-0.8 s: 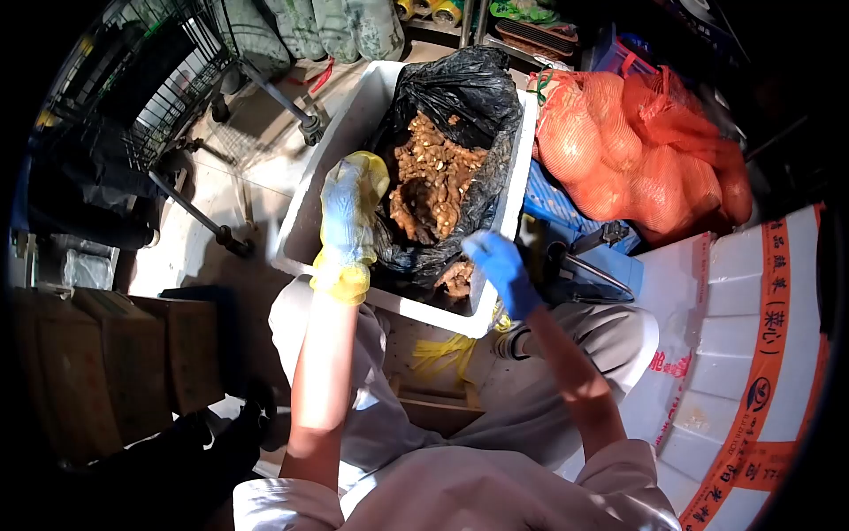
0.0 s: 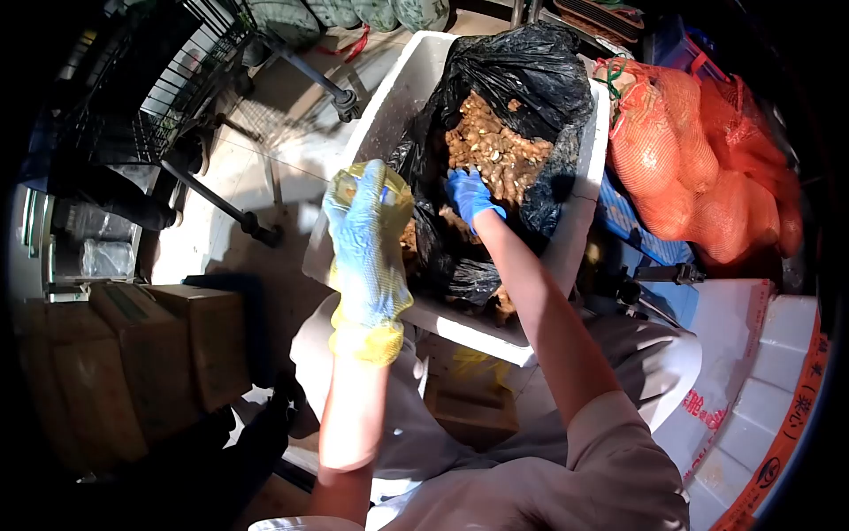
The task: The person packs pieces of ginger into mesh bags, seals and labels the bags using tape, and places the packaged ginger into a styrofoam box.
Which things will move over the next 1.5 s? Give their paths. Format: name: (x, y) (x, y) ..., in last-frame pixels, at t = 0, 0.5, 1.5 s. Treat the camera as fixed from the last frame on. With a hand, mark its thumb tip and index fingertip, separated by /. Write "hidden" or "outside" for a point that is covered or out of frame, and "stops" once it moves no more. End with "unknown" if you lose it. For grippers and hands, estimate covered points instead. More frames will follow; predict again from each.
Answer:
yellow mesh bag: (367, 259) (377, 259) (389, 248)
left hand: (378, 170)/(362, 167) (387, 174)/(385, 172) (388, 173)/(399, 160)
right hand: (446, 186)/(443, 181) (489, 196)/(479, 183) (445, 198)/(442, 193)

